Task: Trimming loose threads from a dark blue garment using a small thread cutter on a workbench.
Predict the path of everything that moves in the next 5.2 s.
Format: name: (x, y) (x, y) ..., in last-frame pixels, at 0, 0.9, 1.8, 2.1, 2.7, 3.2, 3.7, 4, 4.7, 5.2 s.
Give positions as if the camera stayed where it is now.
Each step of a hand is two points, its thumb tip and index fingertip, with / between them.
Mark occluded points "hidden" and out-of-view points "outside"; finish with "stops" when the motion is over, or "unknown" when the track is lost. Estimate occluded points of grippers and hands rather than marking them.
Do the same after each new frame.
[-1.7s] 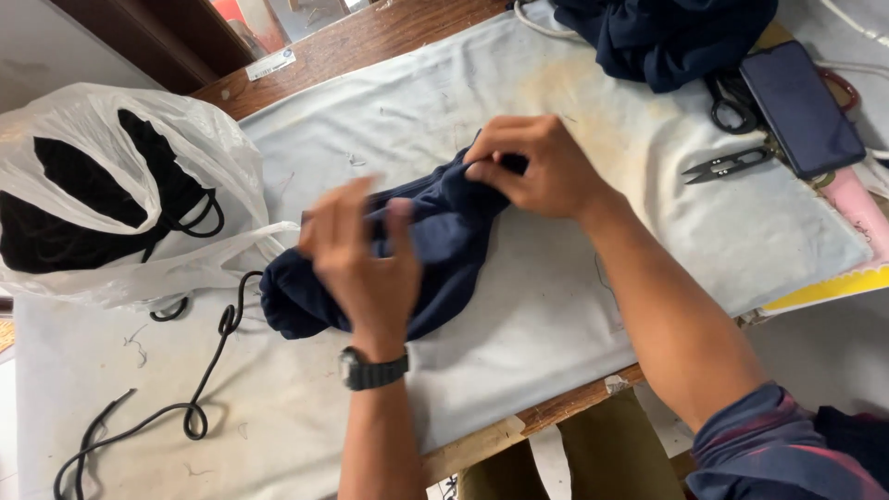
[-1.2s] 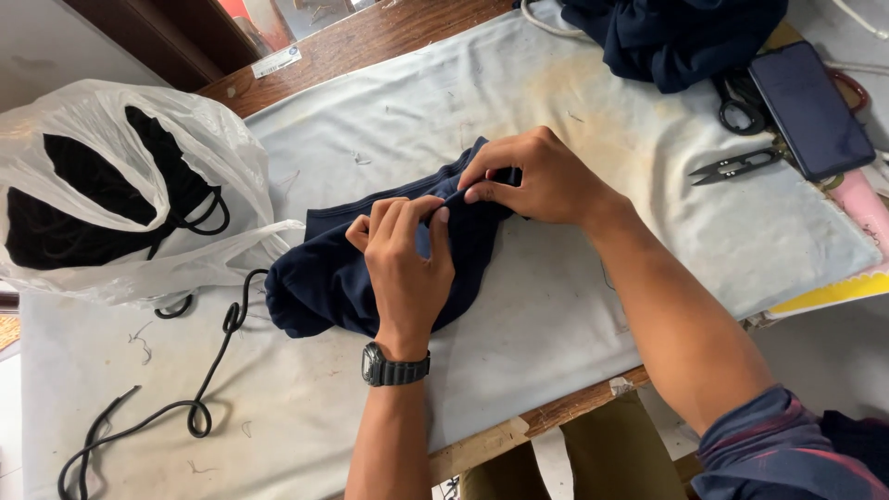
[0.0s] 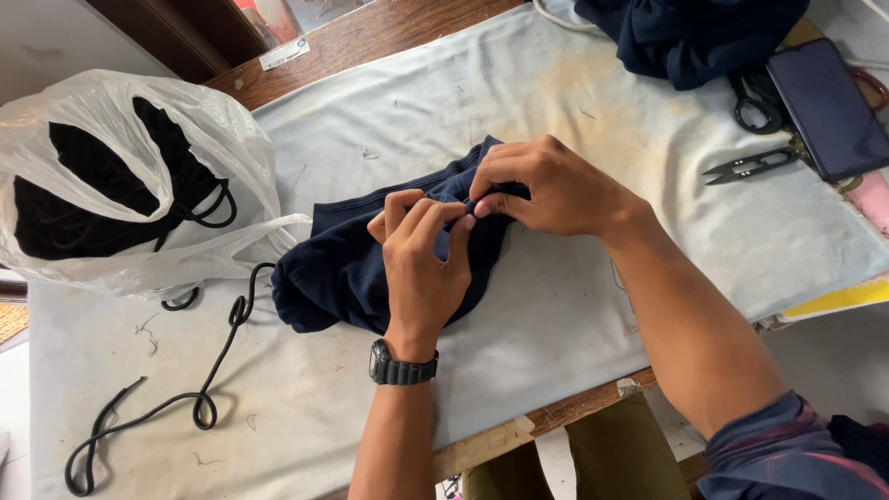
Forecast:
dark blue garment piece: (400, 253) (397, 253) (398, 254) (399, 254) (407, 249) (444, 216) (448, 209) (455, 201) (396, 242) (398, 238)
left hand: (471, 213)/(470, 219) (481, 216)/(476, 203) (463, 209)/(461, 211) (464, 206)/(462, 208) (439, 203)/(431, 220) (332, 192)/(346, 234) (172, 271)/(262, 275) (241, 250)/(285, 257) (465, 204)/(462, 193) (467, 202)/(465, 200)
right hand: (471, 205)/(483, 206) (466, 211)/(482, 210) (474, 172)/(474, 200) (477, 205)/(475, 205) (493, 176)/(506, 192) (638, 45)/(625, 72) (659, 22)/(669, 80) (668, 24)/(665, 45) (465, 193)/(467, 199) (476, 191)/(474, 192)

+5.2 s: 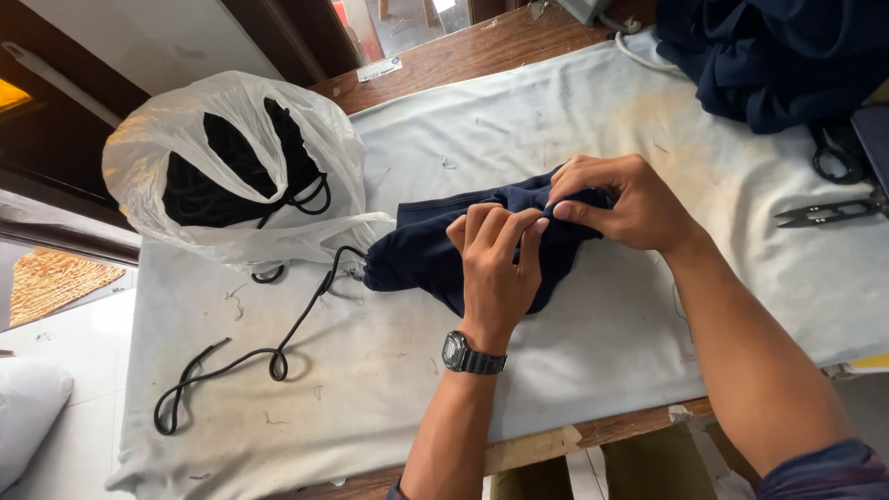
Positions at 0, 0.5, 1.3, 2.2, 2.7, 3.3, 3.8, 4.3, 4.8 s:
left hand: (545, 218)/(543, 216) (546, 222)/(540, 227) (532, 216)/(537, 210) (534, 219)/(537, 211) (541, 221)/(542, 211) (529, 214)/(529, 209) (542, 220)/(542, 218) (521, 216)/(522, 226) (536, 217)/(534, 220)
right hand: (552, 209)/(550, 210) (543, 217)/(542, 212) (543, 218)/(546, 209) (542, 212)/(544, 209) (551, 208)/(564, 212) (559, 201)/(566, 197) (543, 217)/(549, 216) (563, 201)/(581, 203) (553, 211)/(560, 203)

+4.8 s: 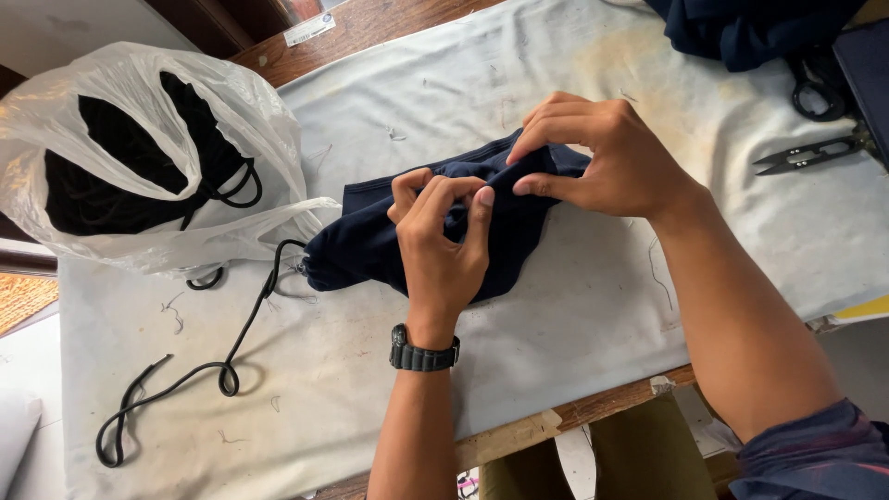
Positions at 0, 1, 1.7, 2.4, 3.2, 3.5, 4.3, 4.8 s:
left hand: (492, 187)/(491, 191) (501, 199)/(503, 199) (483, 194)/(489, 198) (469, 187)/(477, 181) (494, 194)/(495, 192) (487, 192)/(488, 192) (484, 186)/(493, 191) (474, 183)/(482, 172)
right hand: (512, 179)/(519, 169) (511, 189)/(514, 192) (503, 195)/(508, 161) (490, 195)/(518, 210) (505, 195)/(509, 186) (514, 179)/(523, 179) (505, 222)/(506, 205) (497, 194)/(501, 187)

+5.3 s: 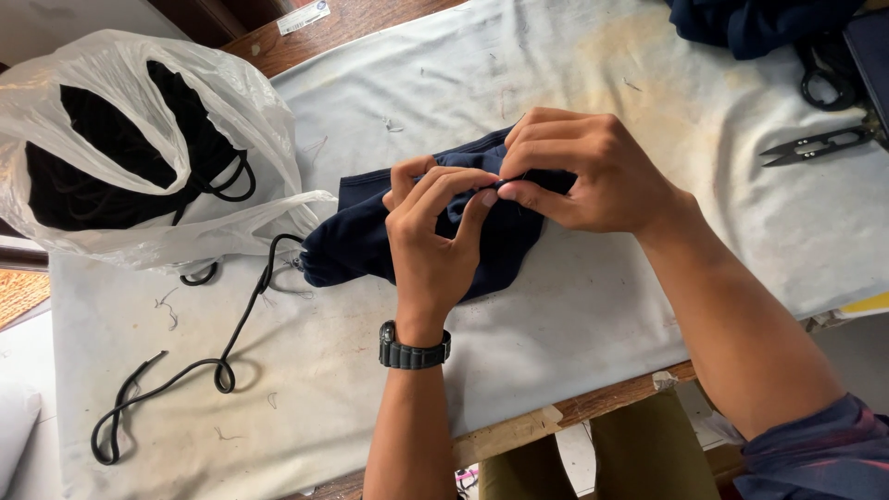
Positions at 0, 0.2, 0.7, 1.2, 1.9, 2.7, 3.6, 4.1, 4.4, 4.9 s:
left hand: (494, 185)/(495, 179) (489, 184)/(489, 183) (503, 185)/(499, 180) (476, 183)/(475, 179) (490, 192)/(489, 189) (493, 188)/(484, 181) (483, 186)/(485, 185) (490, 196)/(492, 196) (489, 193)/(492, 191) (488, 185)/(490, 183)
right hand: (497, 182)/(506, 185) (492, 188)/(498, 182) (508, 188)/(515, 183) (484, 178)/(501, 192) (499, 197)/(500, 183) (498, 195)/(502, 179) (487, 188)/(496, 187) (489, 203)/(508, 201) (487, 194)/(501, 196) (492, 188)/(503, 195)

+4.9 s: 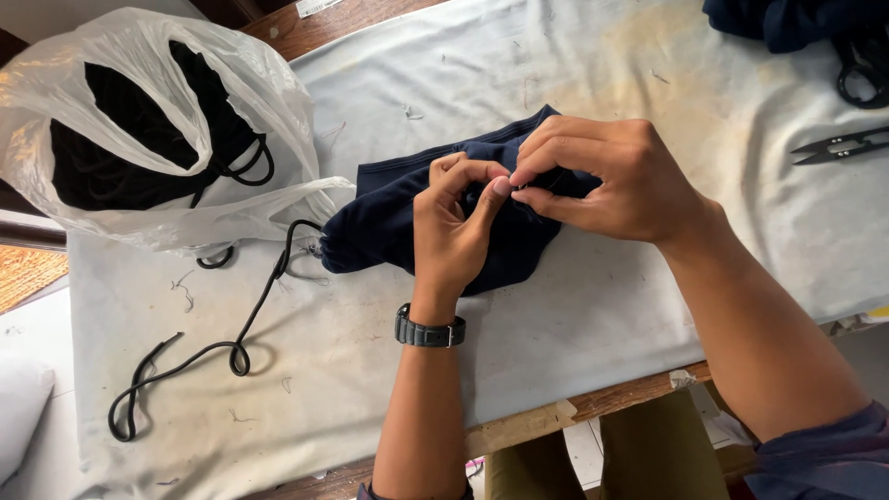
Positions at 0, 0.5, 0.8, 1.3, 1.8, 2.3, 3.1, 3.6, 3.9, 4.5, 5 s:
left hand: (509, 177)/(510, 175) (503, 179)/(506, 190) (504, 180)/(509, 191) (493, 177)/(500, 185) (493, 169)/(510, 180) (479, 165)/(498, 168) (481, 165)/(495, 169) (475, 169)/(489, 173) (477, 171)/(487, 178) (482, 168)/(494, 169) (489, 175)/(499, 180)
right hand: (513, 181)/(525, 187) (513, 187)/(519, 180) (510, 194)/(514, 178) (494, 187)/(498, 183) (486, 187)/(506, 171) (494, 169)/(499, 160) (491, 165)/(500, 171) (478, 176)/(486, 175) (484, 167)/(493, 171) (485, 172)/(494, 178) (491, 181)/(498, 176)

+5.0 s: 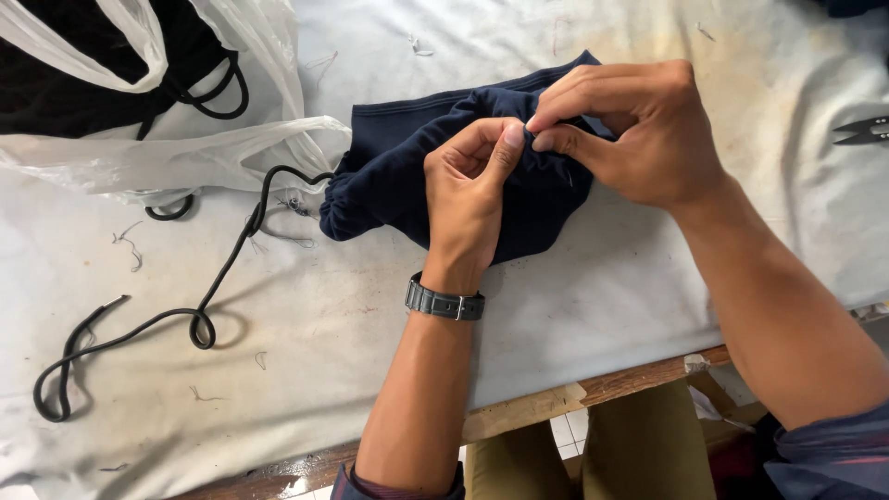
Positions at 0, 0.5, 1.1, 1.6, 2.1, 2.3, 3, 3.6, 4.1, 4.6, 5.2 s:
dark blue garment piece: (461, 161) (462, 159) (477, 167) (479, 167) (481, 168) (480, 167) (475, 166) (482, 170) (483, 168) (476, 167) (518, 154)
small black thread cutter: (870, 132) (870, 132) (870, 132) (870, 132) (870, 132) (870, 132) (870, 132) (838, 133) (795, 121) (594, 118) (639, 153)
left hand: (520, 129)/(528, 136) (519, 123)/(527, 128) (511, 108)/(530, 127) (504, 113)/(518, 130) (508, 107)/(526, 125) (502, 107)/(522, 123) (529, 121)/(530, 124) (533, 124)/(539, 115) (523, 120)/(537, 118) (534, 115)/(542, 121) (563, 126)/(563, 137)
right hand: (525, 136)/(534, 129) (525, 120)/(537, 124) (537, 136)/(543, 125) (543, 133)/(543, 137) (537, 127)/(543, 115) (536, 128)/(542, 115) (538, 134)/(545, 114) (849, 153)/(858, 104) (776, 129)/(779, 135) (578, 102)/(569, 124) (611, 137)/(582, 138)

